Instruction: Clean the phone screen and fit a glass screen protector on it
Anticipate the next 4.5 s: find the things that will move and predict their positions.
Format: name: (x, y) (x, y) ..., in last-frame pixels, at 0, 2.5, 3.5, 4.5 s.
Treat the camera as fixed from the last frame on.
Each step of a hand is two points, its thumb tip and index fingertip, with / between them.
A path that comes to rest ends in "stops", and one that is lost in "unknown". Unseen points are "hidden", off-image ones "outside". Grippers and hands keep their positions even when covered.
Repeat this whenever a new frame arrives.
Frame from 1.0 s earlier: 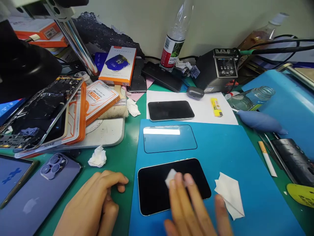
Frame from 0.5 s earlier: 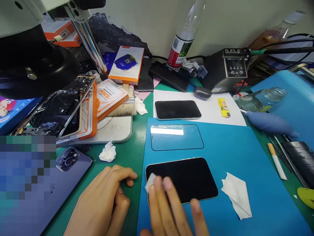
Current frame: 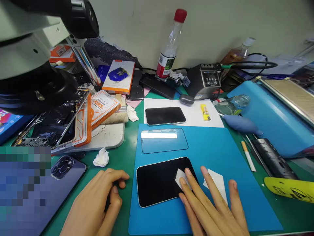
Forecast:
small white cleaning wipe: (180, 178) hidden (149, 177) (163, 165)
left hand: (116, 183)/(126, 177) (119, 184)/(130, 180) (117, 185)/(130, 182) (115, 184)/(126, 185)

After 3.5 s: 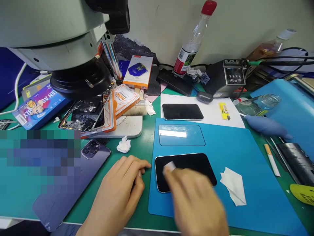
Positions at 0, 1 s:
small white cleaning wipe: (169, 168) (182, 159)
right hand: (179, 184)/(178, 165) (171, 186)/(169, 163)

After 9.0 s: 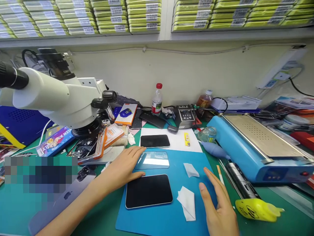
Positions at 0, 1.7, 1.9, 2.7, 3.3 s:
black-rimmed glass screen protector: (152, 160) (96, 218) (123, 208) (150, 191) (150, 188)
left hand: (145, 169)/(148, 152) (124, 204)/(126, 186) unknown
right hand: (201, 182)/(204, 168) (120, 214)/(125, 194) (142, 222)/(148, 189) (168, 201)/(169, 169) (168, 197)/(168, 168)

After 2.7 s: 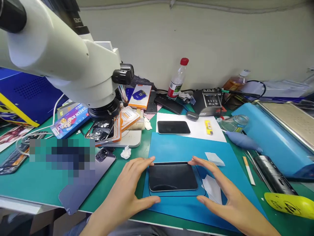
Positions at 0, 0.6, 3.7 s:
left hand: (154, 192)/(154, 157) (153, 191)/(156, 158) (152, 182)/(151, 158)

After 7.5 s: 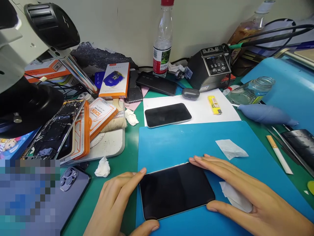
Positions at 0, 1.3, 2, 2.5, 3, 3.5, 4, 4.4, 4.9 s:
left hand: (150, 209)/(142, 170) (154, 208)/(144, 165) (157, 209)/(146, 170) (156, 208)/(146, 170) (156, 209)/(146, 170) (157, 210)/(147, 170) (157, 209)/(146, 170) (157, 211)/(146, 171) (160, 217)/(146, 173)

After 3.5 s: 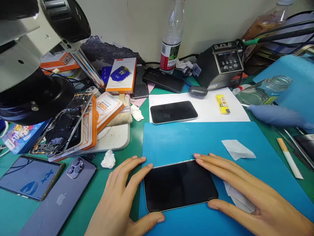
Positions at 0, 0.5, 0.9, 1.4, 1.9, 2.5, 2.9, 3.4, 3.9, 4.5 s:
left hand: (160, 203)/(151, 165) (159, 203)/(150, 165) (160, 204)/(150, 166) (162, 210)/(150, 167) (161, 208)/(148, 170) (148, 202)/(160, 189) outside/(156, 210) (136, 229)/(163, 210) outside/(152, 209) outside/(159, 217)
right hand: (209, 198)/(199, 160) (208, 197)/(199, 160) (206, 197)/(197, 159) (207, 196)/(198, 160) (209, 196)/(201, 162) (207, 197)/(198, 160) (207, 196)/(199, 159) (207, 196)/(198, 160) (209, 197)/(198, 160) (210, 205)/(197, 163)

